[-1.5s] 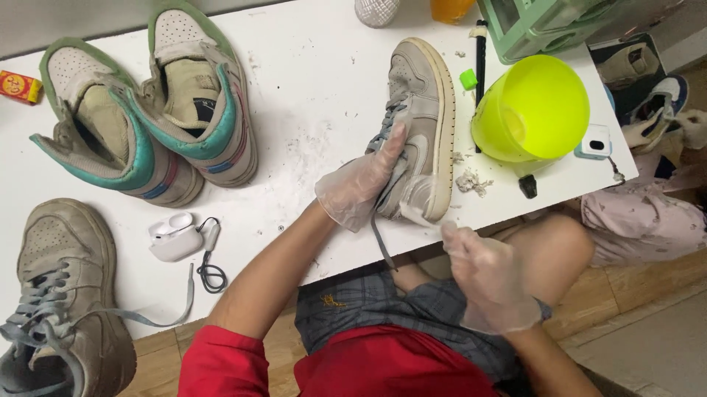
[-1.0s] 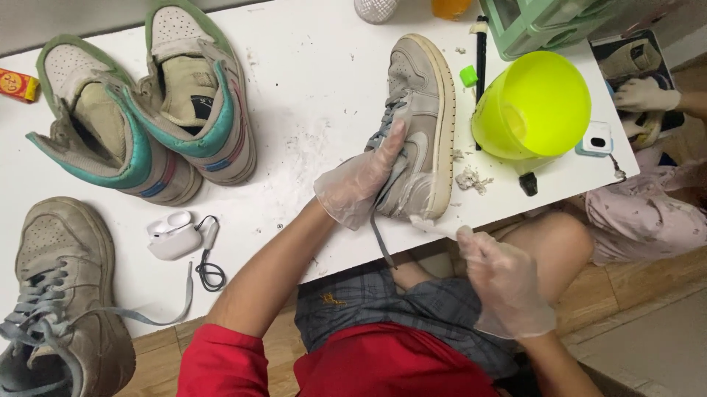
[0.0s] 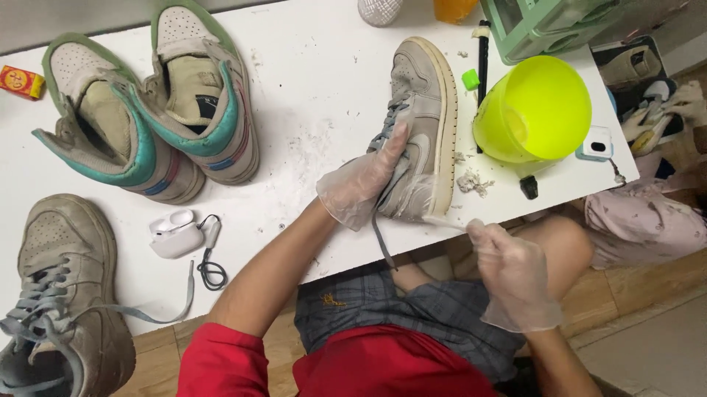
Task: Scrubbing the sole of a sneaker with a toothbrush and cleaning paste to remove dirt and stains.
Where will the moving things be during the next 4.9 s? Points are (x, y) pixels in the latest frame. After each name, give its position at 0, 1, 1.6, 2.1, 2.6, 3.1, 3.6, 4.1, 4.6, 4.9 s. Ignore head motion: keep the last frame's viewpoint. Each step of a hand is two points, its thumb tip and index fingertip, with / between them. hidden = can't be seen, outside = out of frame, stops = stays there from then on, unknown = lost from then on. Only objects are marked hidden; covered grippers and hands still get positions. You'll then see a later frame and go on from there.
white toothbrush: (457, 226) (429, 225) (459, 220) (444, 209) (433, 217) (429, 230) (451, 231) (446, 206) (441, 227) (432, 221)
left hand: (404, 114)/(408, 153) (412, 105)/(419, 150) (404, 107)/(410, 148) (409, 124)/(410, 166) (409, 115)/(410, 159) (410, 112)/(414, 158) (409, 110)/(415, 151) (421, 118)/(426, 159) (412, 109)/(419, 149) (416, 106)/(424, 153)
right hand: (467, 222)/(479, 249) (448, 231)/(451, 251) (465, 223)/(473, 245) (455, 219)/(456, 238) (448, 225)/(457, 248) (445, 233)/(453, 254) (467, 234)/(475, 258) (456, 214)/(464, 242) (459, 229)/(466, 250) (455, 227)/(458, 246)

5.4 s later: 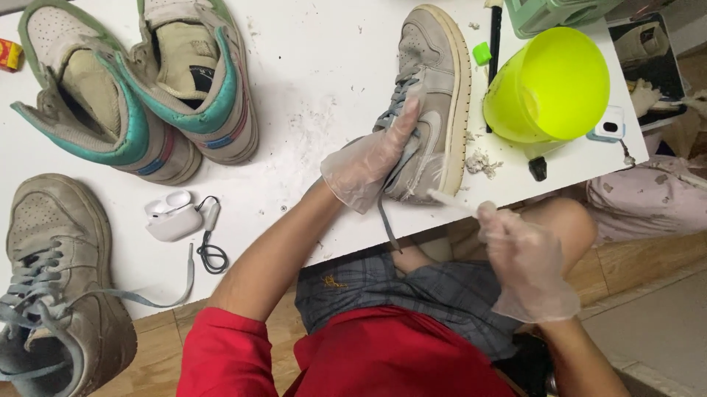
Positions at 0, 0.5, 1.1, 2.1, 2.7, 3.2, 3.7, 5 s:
white toothbrush: (464, 206) (474, 199) (429, 214) (465, 201) (434, 215) (452, 213) (458, 205) (432, 222)
grey sneaker with blue-grey laces: (431, 105) (431, 109) (430, 111) (435, 107) (432, 106) (433, 107) (432, 111) (434, 121)
left hand: (436, 76)/(437, 132) (435, 78)/(436, 133) (432, 85)/(432, 135) (434, 86)/(431, 134) (429, 83)/(428, 130) (429, 93)/(426, 140) (413, 99)/(416, 109) (416, 99)/(435, 131)
right hand: (475, 213)/(482, 235) (478, 207)/(487, 230) (450, 218)/(454, 240) (470, 208)/(479, 231) (450, 219)/(461, 245) (464, 220)/(472, 239) (471, 214)/(475, 234) (455, 227)/(447, 224)

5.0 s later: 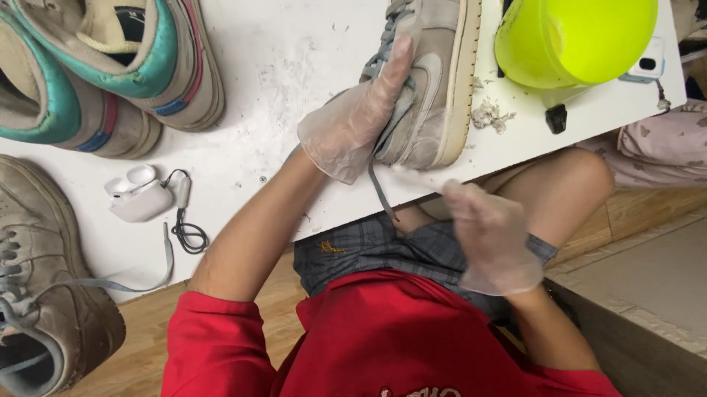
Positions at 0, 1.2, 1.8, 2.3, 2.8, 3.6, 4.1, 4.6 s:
white toothbrush: (431, 183) (462, 170) (418, 178) (455, 174) (425, 169) (431, 183) (453, 181) (443, 175)
grey sneaker with blue-grey laces: (433, 63) (430, 45) (431, 52) (428, 62) (431, 60) (426, 52) (429, 60) (433, 66)
left hand: (406, 33)/(435, 75) (398, 30)/(413, 25) (405, 110)/(405, 52) (405, 46)/(413, 38) (406, 74)/(405, 35) (367, 142)/(414, 48) (400, 38)/(447, 69) (407, 45)/(427, 63)
right hand: (457, 189)/(448, 184) (484, 179)/(482, 201) (440, 181)/(457, 202) (469, 178)/(494, 202) (435, 177)/(477, 200) (424, 190)/(461, 220) (449, 189)/(467, 186) (453, 183)/(460, 169)

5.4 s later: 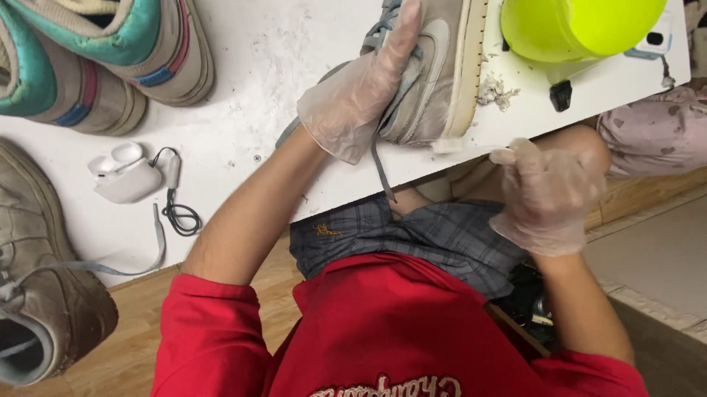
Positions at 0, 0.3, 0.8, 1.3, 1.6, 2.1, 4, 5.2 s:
white toothbrush: (477, 148) (472, 144) (447, 144) (458, 146) (467, 147) (475, 132) (434, 146) (445, 143)
left hand: (414, 13)/(414, 8) (426, 1)/(440, 51) outside/(433, 39) outside/(443, 51) outside/(420, 17) outside/(413, 4) outside/(416, 43) outside/(429, 22)
right hand: (511, 150)/(500, 138) (491, 151)/(484, 158) (466, 154)/(475, 177) (475, 159)/(469, 167) (478, 158)/(481, 171) (472, 115)/(536, 115) (449, 99)/(530, 89) (443, 137)/(493, 131)

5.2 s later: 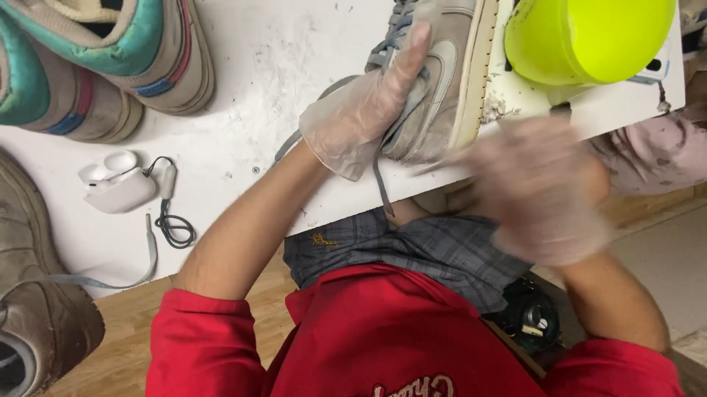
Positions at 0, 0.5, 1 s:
white toothbrush: (453, 161) (479, 126) (443, 163)
grey sneaker with blue-grey laces: (443, 56) (452, 44) (455, 53)
left hand: (431, 21)/(443, 38) (429, 11)/(429, 41) (444, 9)/(437, 47)
right hand: (451, 155)/(501, 152) (521, 106)/(549, 120) (450, 129)/(539, 122)

